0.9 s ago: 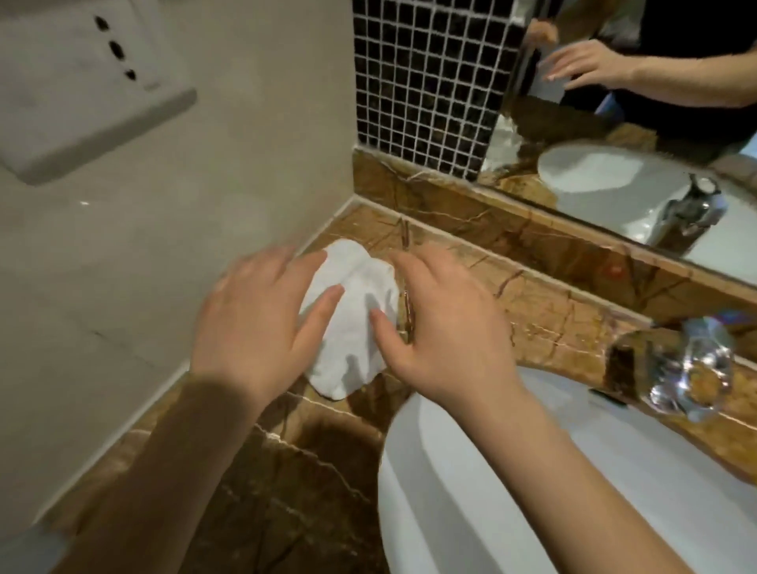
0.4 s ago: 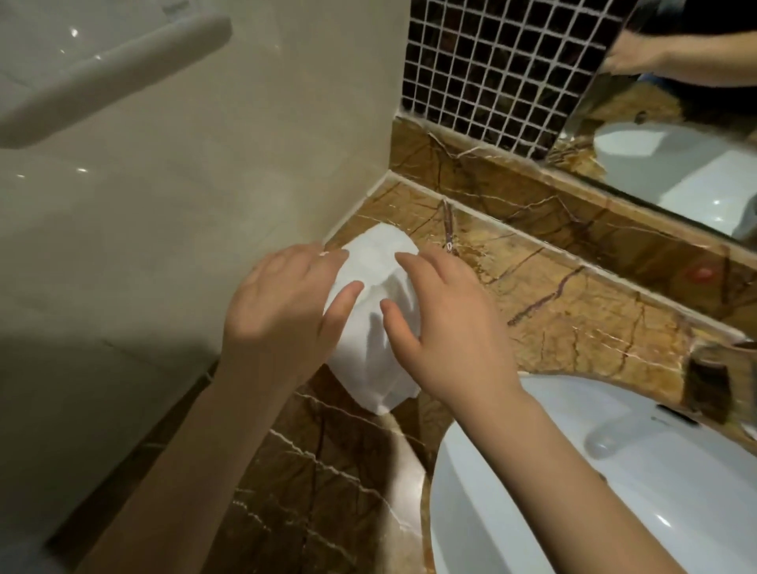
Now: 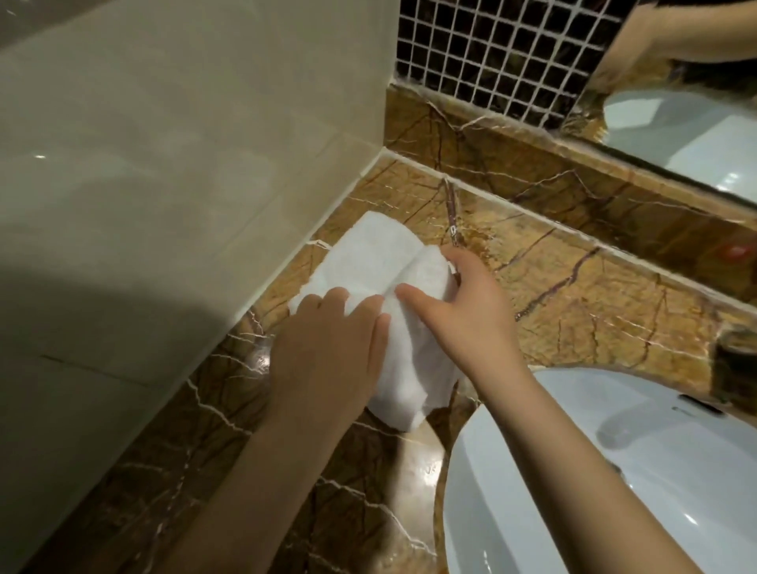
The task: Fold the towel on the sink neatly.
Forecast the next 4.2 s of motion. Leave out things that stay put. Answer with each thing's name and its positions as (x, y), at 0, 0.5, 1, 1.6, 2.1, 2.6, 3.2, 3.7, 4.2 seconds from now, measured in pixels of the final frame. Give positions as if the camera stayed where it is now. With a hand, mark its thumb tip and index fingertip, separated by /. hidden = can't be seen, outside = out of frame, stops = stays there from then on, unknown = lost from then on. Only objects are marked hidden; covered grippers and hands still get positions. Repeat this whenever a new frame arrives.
white towel: (384, 314) (425, 319) (414, 343) (375, 376) (393, 335) (402, 341) (406, 364) (385, 337) (389, 333)
left hand: (383, 319)/(372, 307) (401, 332)/(456, 200) (362, 375)/(370, 335) (295, 428)/(332, 411) (345, 265)/(355, 223) (373, 263)/(370, 250) (387, 277)/(381, 265) (345, 259)/(336, 260) (345, 242)/(341, 254)
right hand: (400, 283)/(431, 245) (471, 322)/(487, 267) (466, 384)/(459, 353) (426, 426)/(416, 408) (471, 307)/(484, 274) (468, 322)/(496, 289) (480, 358)/(500, 343) (460, 303)/(477, 315) (473, 293)/(485, 305)

